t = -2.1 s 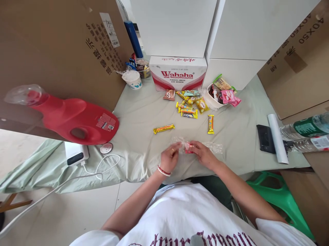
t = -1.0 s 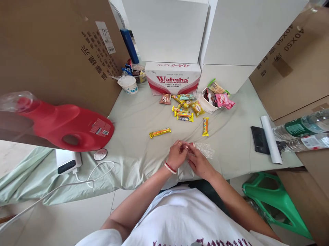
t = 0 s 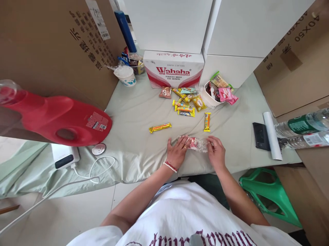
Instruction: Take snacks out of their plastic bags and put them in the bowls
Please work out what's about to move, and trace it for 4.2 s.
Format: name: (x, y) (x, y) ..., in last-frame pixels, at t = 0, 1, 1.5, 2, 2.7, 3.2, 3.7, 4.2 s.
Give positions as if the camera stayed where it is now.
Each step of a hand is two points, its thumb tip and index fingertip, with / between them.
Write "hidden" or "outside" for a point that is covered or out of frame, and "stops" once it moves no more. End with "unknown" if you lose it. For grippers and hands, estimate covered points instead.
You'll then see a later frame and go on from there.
small red snack packet in clear wrap: (193, 143) (182, 142) hidden hidden hidden hidden (232, 95) (232, 95)
pink snack packets: (227, 95) (227, 95) (227, 95) (227, 95) (223, 93) (221, 92) (185, 100) (185, 100)
left hand: (185, 148)/(192, 139) (164, 153)/(172, 145) (152, 165)/(158, 155) (152, 163)/(158, 155) (153, 164)/(157, 158) stops
right hand: (205, 144)/(202, 139) (182, 147)/(180, 139) unknown

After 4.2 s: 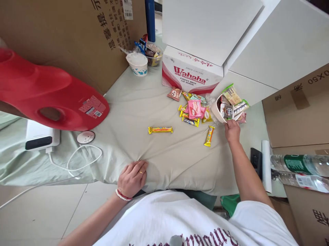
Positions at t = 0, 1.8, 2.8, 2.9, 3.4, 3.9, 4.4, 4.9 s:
white plastic bowl: (224, 111) (233, 138) (242, 139) (244, 133) (245, 122) stops
clear plastic sheet: hidden hidden hidden hidden (219, 121) (228, 124) (189, 153) (188, 162)
green-edged cracker packet: (232, 95) (222, 118) stops
left hand: (143, 170)/(150, 163) (144, 166)/(152, 158) (144, 167)/(149, 164) (144, 167)/(149, 164) (142, 169)/(149, 163) (141, 170)/(145, 167) (189, 150)/(186, 149) (186, 164)/(181, 157)

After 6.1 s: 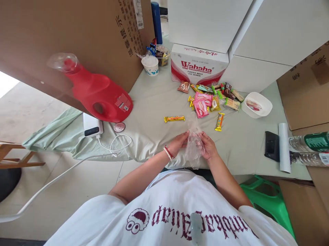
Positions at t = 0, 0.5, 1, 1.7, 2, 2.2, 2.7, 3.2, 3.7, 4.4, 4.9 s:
pink snack packets: (202, 105) (202, 105) (202, 105) (202, 105) (202, 105) (202, 105) (201, 106) (202, 103) (196, 132) (195, 139) (207, 134)
clear plastic sheet: (194, 146) (200, 140) (196, 139) (199, 147) (199, 146) (201, 146) (198, 147) stops
left hand: (190, 133)/(190, 137) (190, 135)/(186, 135) (184, 133)/(184, 137) (188, 143)/(188, 131) (188, 146)/(185, 131) (187, 144)/(183, 129) (188, 146)/(182, 130) (188, 146)/(183, 130) (189, 147)/(182, 129) (184, 140)/(184, 129) (186, 140)/(184, 129)
right hand: (199, 135)/(200, 136) (206, 136)/(205, 135) (208, 137)/(209, 134) (216, 142)/(216, 142) (209, 132)/(212, 130) (219, 129)/(220, 130) (200, 113)/(203, 112) (204, 104)/(204, 95) (203, 139)/(197, 133) (196, 148)/(196, 134) (205, 142)/(207, 127)

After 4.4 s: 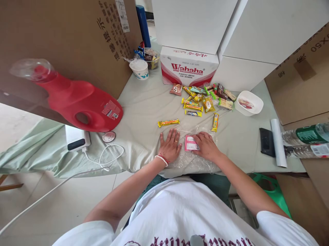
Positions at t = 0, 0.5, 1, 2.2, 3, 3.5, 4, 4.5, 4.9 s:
pink snack packets: (192, 143) (204, 136) (191, 143) (194, 143) (194, 143) (195, 142) (192, 142) (195, 138) (193, 143)
clear plastic sheet: (194, 154) (194, 154) (194, 154) (194, 144) (193, 137) (194, 141) (192, 142) (199, 140) (199, 144)
left hand: (180, 145)/(180, 133) (182, 145)/(179, 133) (175, 142)/(176, 132) (174, 140)/(176, 142) (167, 132)/(165, 128) (191, 146)/(196, 142) unknown
right hand: (193, 152)/(192, 137) (202, 145)/(202, 129) (191, 152)/(190, 137) (211, 145)/(208, 145) (213, 134)/(212, 132) (197, 131)/(194, 130) (197, 150)/(187, 147) (197, 152)/(190, 153) (211, 145)/(213, 144)

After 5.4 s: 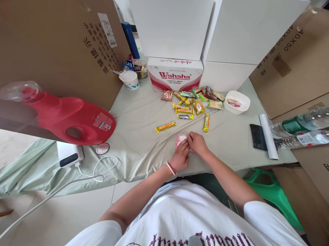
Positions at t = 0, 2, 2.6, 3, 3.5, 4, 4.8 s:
pink snack packets: (182, 141) hidden (243, 101) stops
clear plastic sheet: (183, 142) hidden (243, 101) stops
clear plastic sheet: hidden hidden (209, 105) (198, 138) (195, 142) (190, 141) (192, 144)
left hand: (187, 155)/(194, 145) (150, 164)/(156, 157) (146, 166)/(148, 163) (180, 137)/(186, 140) (188, 140)/(180, 139) (183, 143)/(177, 140) (185, 133)/(180, 133)

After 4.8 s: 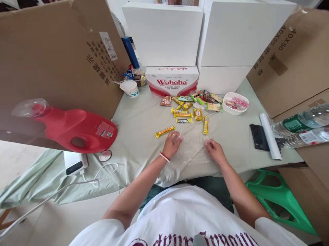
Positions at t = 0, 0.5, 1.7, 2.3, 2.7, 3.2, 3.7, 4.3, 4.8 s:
clear plastic sheet: (192, 147) (185, 147) (184, 141) (204, 135) (190, 139) (194, 147) (194, 151) (187, 143) (192, 140)
left hand: (184, 137)/(179, 137) (157, 132)/(154, 134) (164, 159)/(163, 149) (193, 136)/(189, 135) (168, 142)/(166, 139) (176, 153)/(181, 149) (184, 157)/(187, 148) (181, 151)/(178, 138) (179, 152)/(175, 139)
right hand: (205, 143)/(205, 145) (207, 147)/(207, 149) (200, 145)/(202, 148) (202, 149)/(201, 150) (207, 147)/(207, 150) (210, 150)/(211, 152) (193, 124)/(194, 124) (195, 142)/(194, 134) (215, 110)/(215, 113)

